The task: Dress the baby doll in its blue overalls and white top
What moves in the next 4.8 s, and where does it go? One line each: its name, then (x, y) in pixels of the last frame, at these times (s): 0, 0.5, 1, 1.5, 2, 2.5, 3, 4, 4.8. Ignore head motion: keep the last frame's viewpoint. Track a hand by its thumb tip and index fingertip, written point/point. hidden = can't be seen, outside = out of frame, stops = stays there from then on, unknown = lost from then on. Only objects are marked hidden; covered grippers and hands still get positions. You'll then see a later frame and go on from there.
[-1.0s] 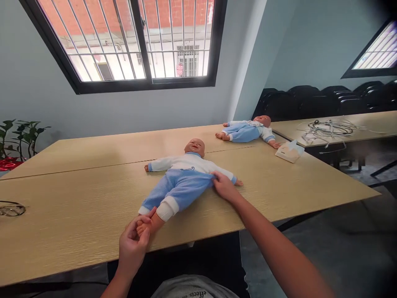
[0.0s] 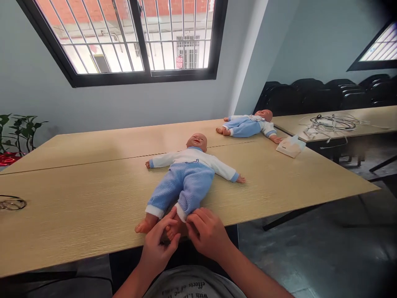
left hand: (176, 233)/(176, 223) (210, 248)/(217, 227) (181, 170)/(179, 168) (180, 163)/(180, 165) (182, 173)/(178, 174) (182, 175)/(181, 174) (180, 167)/(185, 172) (179, 166)/(179, 166) (180, 167)/(182, 170)
right hand: (191, 222)/(189, 226) (212, 198)/(207, 181) (187, 171)/(187, 166) (191, 163)/(191, 166) (185, 171)/(189, 170) (183, 174)/(186, 172) (183, 159)/(184, 162) (186, 167)/(191, 171) (184, 159)/(180, 160)

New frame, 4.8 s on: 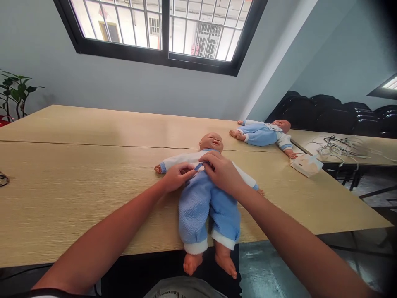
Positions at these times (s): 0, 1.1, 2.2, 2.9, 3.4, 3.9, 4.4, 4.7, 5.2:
left hand: (196, 171)/(196, 173) (186, 171)/(182, 171) (183, 166)/(182, 163) (184, 169)/(185, 168) (184, 167)/(182, 166) (189, 171)/(180, 182) (185, 170)/(176, 170) (179, 159)/(171, 165) (173, 160)/(167, 167)
right hand: (204, 163)/(199, 163) (186, 161)/(177, 152) (192, 170)/(187, 167) (194, 172)/(191, 174) (182, 165)/(188, 171) (181, 165)/(188, 166) (201, 153)/(207, 155) (216, 152)/(220, 155) (209, 148)/(215, 154)

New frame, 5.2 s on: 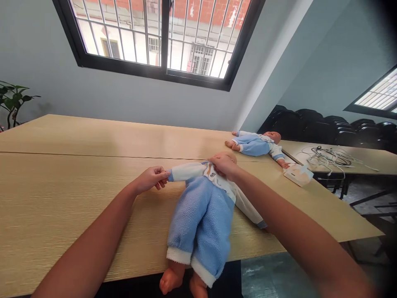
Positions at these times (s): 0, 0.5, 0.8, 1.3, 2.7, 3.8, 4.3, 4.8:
baby doll in blue overalls and white top: (211, 192) (202, 190) (204, 189) (206, 190) (208, 193) (206, 194) (208, 193) (203, 197)
left hand: (171, 171)/(164, 178) (162, 186)/(155, 194) (158, 176)/(153, 180) (210, 186)/(216, 176) (217, 185)/(214, 179) (213, 185)/(206, 185) (217, 179)/(218, 177) (213, 177)/(217, 175)
right hand: (206, 159)/(212, 164) (210, 166)/(211, 173) (215, 184)/(219, 187) (217, 186)/(218, 185) (218, 181)/(218, 182) (227, 179)/(221, 176) (227, 177)/(226, 182) (249, 201)/(252, 194)

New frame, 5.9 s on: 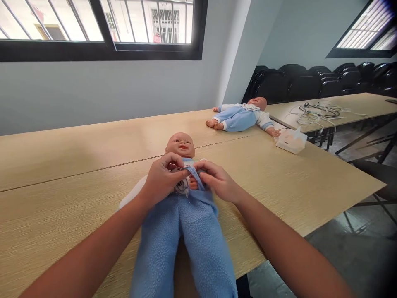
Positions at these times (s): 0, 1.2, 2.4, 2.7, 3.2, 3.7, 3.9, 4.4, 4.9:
baby doll in blue overalls and white top: (180, 204) (179, 201) (181, 201) (182, 201) (178, 202) (180, 208) (180, 213) (171, 208) (170, 208)
left hand: (190, 170)/(182, 169) (186, 174)/(192, 174) (193, 180)/(189, 181) (203, 195)/(205, 196) (201, 188)/(207, 172) (206, 209)/(222, 205) (187, 190)/(195, 183) (155, 157)/(164, 153) (159, 160)/(163, 166)
right hand: (197, 175)/(190, 173) (195, 168)/(193, 177) (206, 163)/(208, 173) (205, 162)/(207, 172) (204, 163)/(206, 172) (199, 166)/(198, 175) (196, 166)/(191, 173) (195, 186)/(197, 190) (195, 177)/(199, 185)

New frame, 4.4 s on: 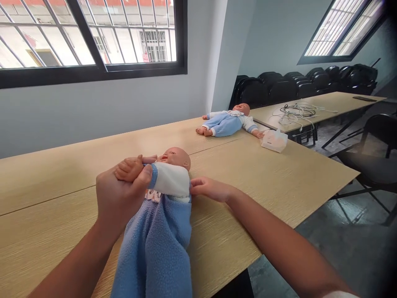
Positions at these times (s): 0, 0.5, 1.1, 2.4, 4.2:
baby doll in blue overalls and white top: (164, 214) (164, 213) (164, 213) (167, 214) (175, 190)
left hand: (146, 167)/(154, 163) (149, 170)/(154, 175) (150, 168)/(152, 170) (194, 206)/(196, 175) (188, 282)/(197, 261)
right hand: (187, 191)/(189, 194) (187, 182)/(191, 189) (186, 177)/(188, 183) unknown

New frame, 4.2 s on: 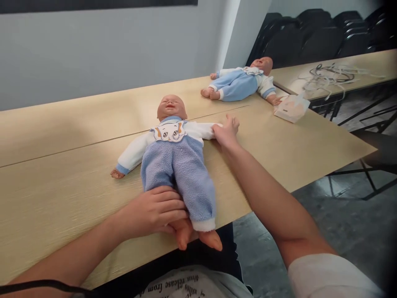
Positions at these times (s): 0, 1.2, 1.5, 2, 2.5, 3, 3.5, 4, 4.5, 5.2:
baby doll in blue overalls and white top: (172, 154) (167, 142) (171, 145) (171, 144) (173, 143) (170, 144) stops
left hand: (179, 228)/(188, 214) (170, 211)/(170, 211) (138, 163)/(141, 161) (129, 154)/(123, 143) (129, 154)/(122, 143) (128, 154)/(125, 140) (128, 154)/(120, 140) (125, 156)/(117, 142) (125, 157)/(119, 141) (129, 156)/(121, 144)
right hand: (214, 126)/(224, 113) (186, 147)/(190, 149) (204, 134)/(210, 139) (220, 126)/(222, 129) (204, 145)/(207, 149) (198, 205)/(200, 207) (172, 187)/(175, 191) (118, 150)/(124, 147) (122, 147)/(125, 146) (163, 126)/(171, 125)

